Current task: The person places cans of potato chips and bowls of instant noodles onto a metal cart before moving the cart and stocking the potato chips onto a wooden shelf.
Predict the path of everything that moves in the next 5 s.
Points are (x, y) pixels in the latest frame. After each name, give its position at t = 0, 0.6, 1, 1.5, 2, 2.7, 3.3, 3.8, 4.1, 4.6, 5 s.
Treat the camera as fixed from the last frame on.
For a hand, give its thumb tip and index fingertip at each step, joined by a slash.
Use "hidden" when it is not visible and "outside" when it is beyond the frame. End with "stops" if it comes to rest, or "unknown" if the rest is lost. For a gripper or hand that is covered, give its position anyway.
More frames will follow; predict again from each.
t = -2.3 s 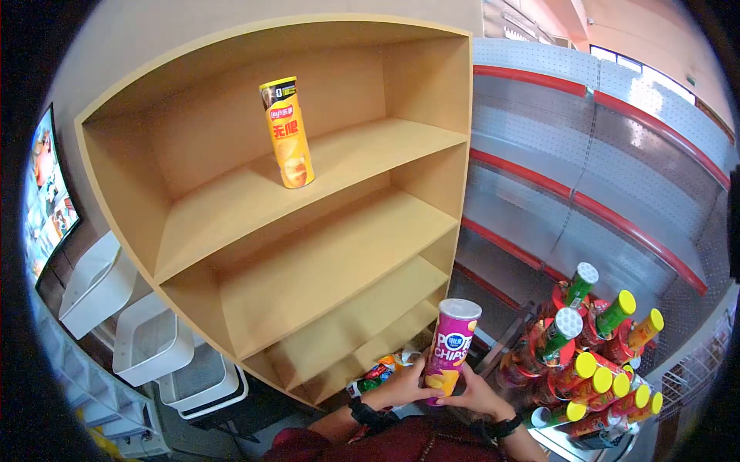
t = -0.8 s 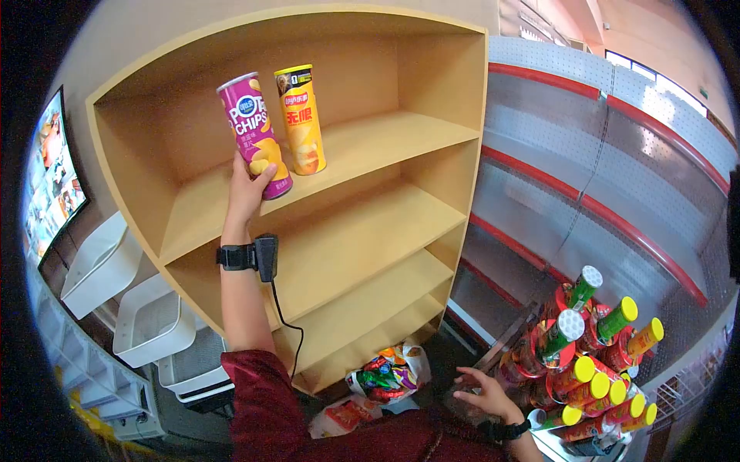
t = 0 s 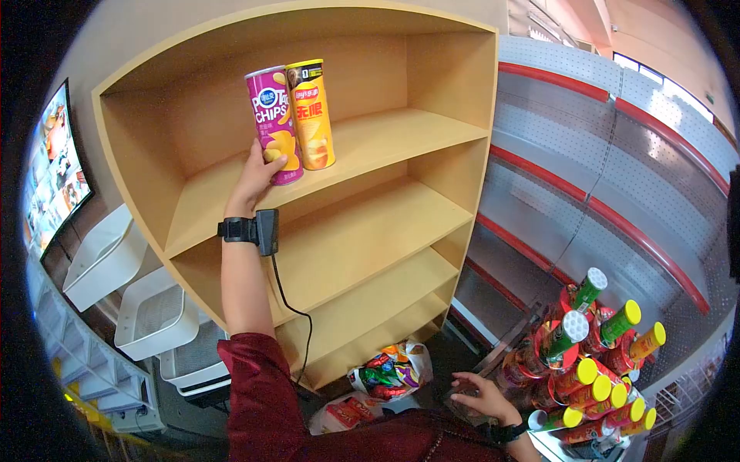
left hand: (285, 155)/(275, 133) (288, 154)/(272, 135) (284, 144)/(272, 132) (427, 294)/(426, 291) (475, 356)/(474, 349) (494, 378)/(494, 371) (488, 382)/(488, 375) (479, 385)/(480, 377) stops
right hand: (453, 398)/(456, 377) (451, 399)/(453, 378) (455, 399)/(458, 380) (479, 402)/(485, 380) (526, 422)/(536, 407) (569, 450)/(578, 446) (558, 441)/(570, 434) (561, 420)/(586, 413) (558, 417)/(587, 410) (563, 425)/(585, 415) (565, 425)/(582, 411)

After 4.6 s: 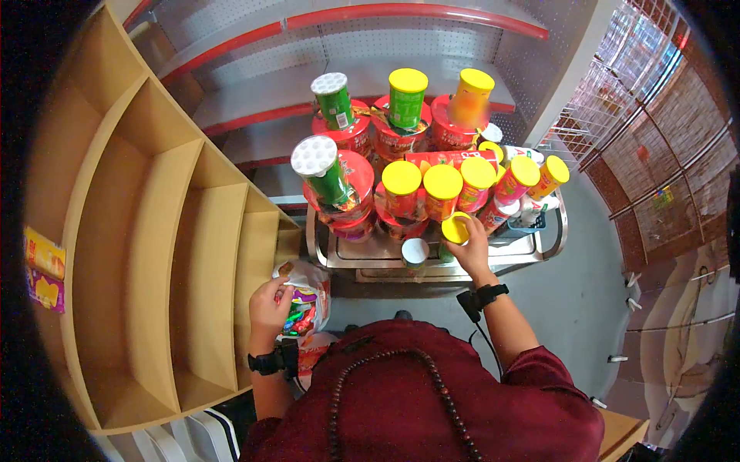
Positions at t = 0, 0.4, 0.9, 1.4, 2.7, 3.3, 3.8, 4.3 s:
green Lay's chips can: (452, 237) (453, 237) (465, 240) (365, 242) (204, 293) hidden (45, 202) (44, 208)
left hand: (290, 288)/(285, 280) (294, 286)/(289, 278) (315, 282)/(311, 272) (350, 297)/(338, 253) (228, 339)/(207, 308) (56, 232)/(45, 239) (60, 208)/(50, 227) (60, 219)/(43, 238)
right hand: (446, 240)/(461, 214) (447, 239)/(452, 213) (494, 221)/(499, 165) (394, 202)/(380, 155) (254, 327)/(242, 310) (267, 309)/(257, 294) (284, 297)/(276, 281) (288, 293)/(280, 278)

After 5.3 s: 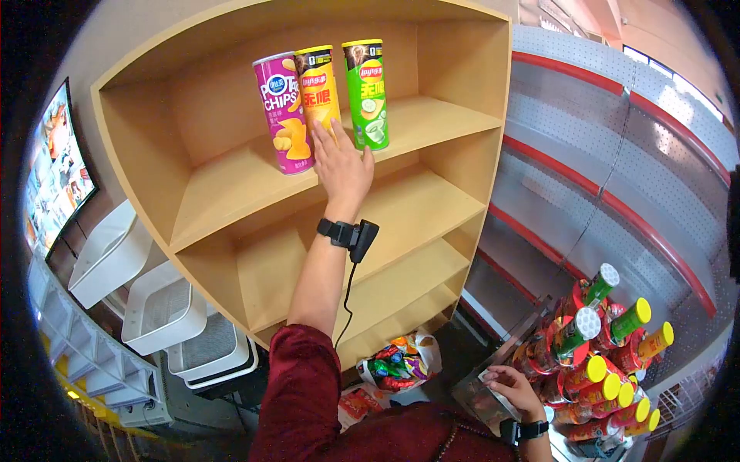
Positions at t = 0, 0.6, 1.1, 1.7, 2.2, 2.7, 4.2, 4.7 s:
left hand: (365, 148)/(329, 119) (295, 154)/(253, 130) (304, 159)/(260, 125) stops
right hand: (491, 385)/(490, 368) (447, 285)/(448, 267) (372, 144)/(407, 109) (366, 129)/(400, 92) (315, 138)/(346, 97) (323, 137)/(353, 100) stops

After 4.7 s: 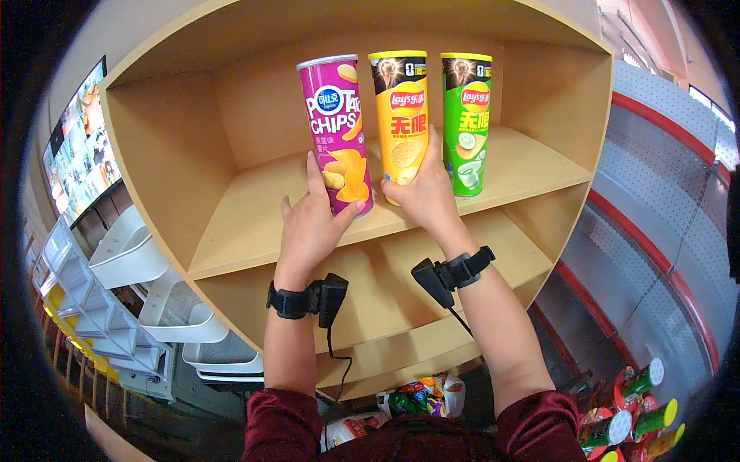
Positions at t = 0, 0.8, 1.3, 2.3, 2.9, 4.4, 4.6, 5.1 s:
left hand: (361, 204)/(307, 155) (358, 206)/(311, 161) (360, 207)/(314, 158) (365, 207)/(306, 146) (367, 206)/(307, 146) (368, 209)/(295, 146) stops
right hand: (390, 181)/(433, 128) (390, 183)/(432, 128) (391, 186)/(423, 134) (388, 192)/(422, 137) (386, 193)/(423, 133) (404, 187)/(461, 140) (459, 166)/(528, 140) (450, 180)/(505, 138)

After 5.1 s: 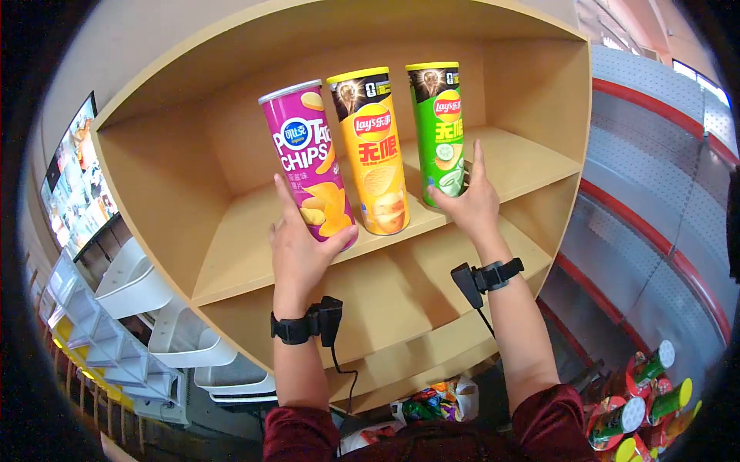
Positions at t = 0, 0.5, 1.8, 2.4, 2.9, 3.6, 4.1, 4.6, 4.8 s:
purple potato chips can: (309, 166) (308, 166) (308, 167) (315, 187) stops
green Lay's chips can: (439, 134) (431, 137) (424, 139) (427, 150) stops
left hand: (349, 228)/(276, 178) (351, 228)/(278, 178) (351, 228)/(280, 177) (291, 225)/(261, 206) (425, 394)/(423, 391) outside/(549, 455) outside outside outside
right hand: (431, 190)/(483, 142) (424, 198)/(471, 146) (416, 202)/(464, 148) (445, 263)/(486, 221) (501, 418)/(510, 407) outside unknown

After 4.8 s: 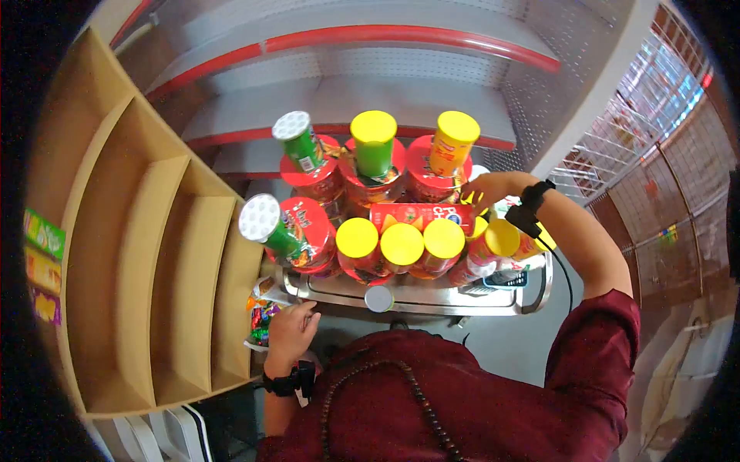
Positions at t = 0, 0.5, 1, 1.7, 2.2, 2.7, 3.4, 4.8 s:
red potato chips can: (421, 217) (420, 217) (428, 211) (481, 160) (260, 213) (160, 295) hidden hidden
left hand: (317, 315)/(313, 305) (309, 320)/(303, 310) (310, 322)/(304, 310) (311, 316)/(305, 303) (303, 310)/(258, 258) (198, 346)/(171, 313) (80, 374)/(71, 367) unknown
right hand: (472, 220)/(464, 202) (469, 233)/(463, 217) (477, 208)/(469, 190) (501, 130)/(483, 88) (173, 145)/(183, 98) (97, 292)/(94, 246) (62, 295)/(55, 258) unknown

